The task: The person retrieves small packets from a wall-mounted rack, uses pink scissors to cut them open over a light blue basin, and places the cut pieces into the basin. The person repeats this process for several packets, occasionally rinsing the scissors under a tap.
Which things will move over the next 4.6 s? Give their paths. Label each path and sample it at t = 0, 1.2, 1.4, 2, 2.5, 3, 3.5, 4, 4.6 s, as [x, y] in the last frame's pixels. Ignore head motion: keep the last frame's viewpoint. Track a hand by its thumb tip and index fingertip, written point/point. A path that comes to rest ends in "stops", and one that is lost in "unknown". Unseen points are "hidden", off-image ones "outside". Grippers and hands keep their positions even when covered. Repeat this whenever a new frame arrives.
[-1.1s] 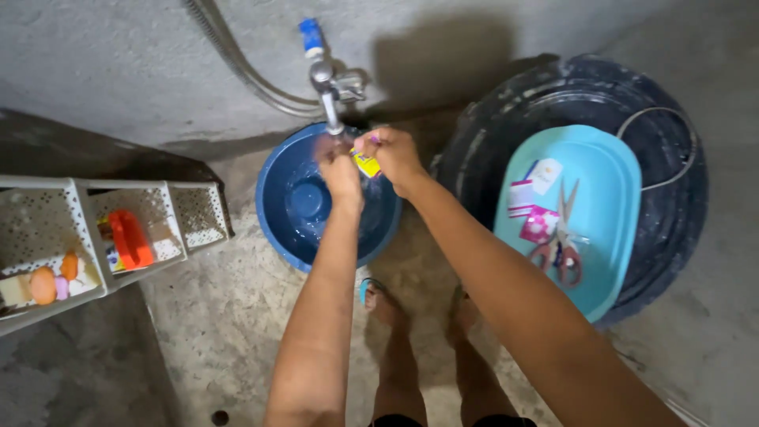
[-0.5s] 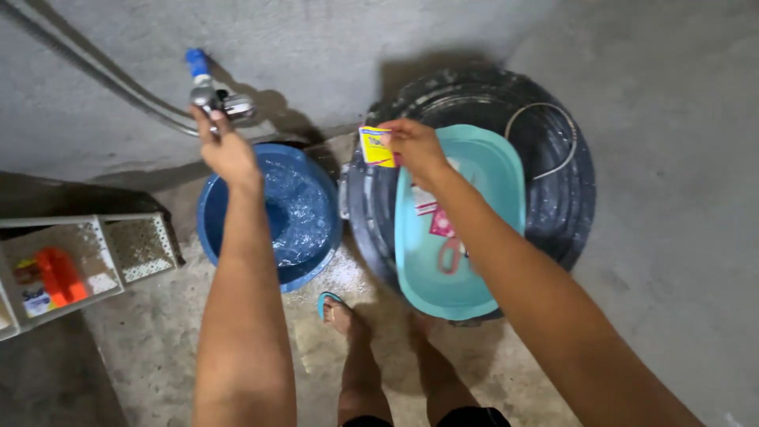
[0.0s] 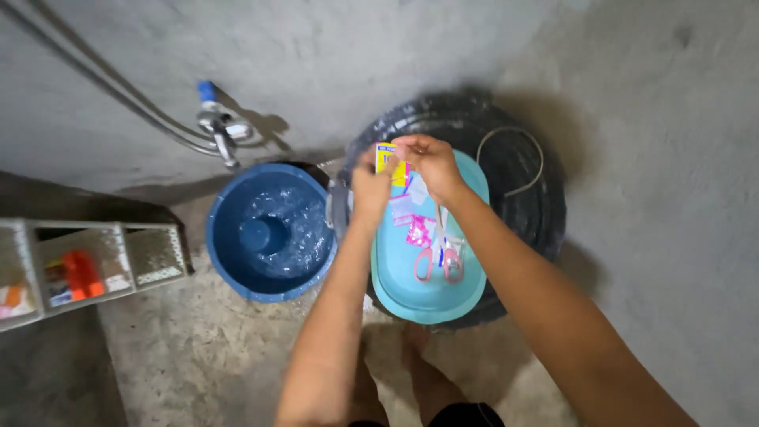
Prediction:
small yellow sachet: [389, 164] [41, 285] outside outside outside outside outside hidden hidden
left hand: [407, 153]/[392, 153] [25, 285]/[15, 283] outside outside outside outside outside outside outside
right hand: [395, 148]/[396, 139] [23, 279]/[1, 262] outside outside outside outside outside outside outside

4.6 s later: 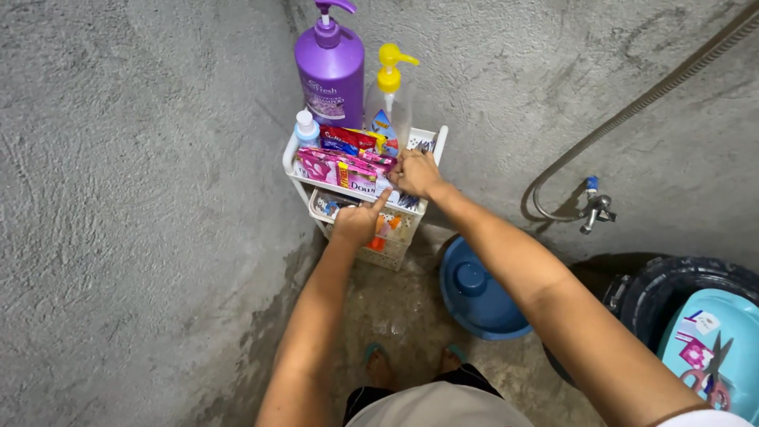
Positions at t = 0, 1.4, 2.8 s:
chrome tap handle: [599, 203] [599, 203] [588, 226]
left hand: [376, 225]/[387, 190] [365, 222]/[379, 189] [536, 262]/[534, 254]
right hand: [392, 178]/[397, 180] [388, 172]/[389, 177] [595, 238]/[584, 229]

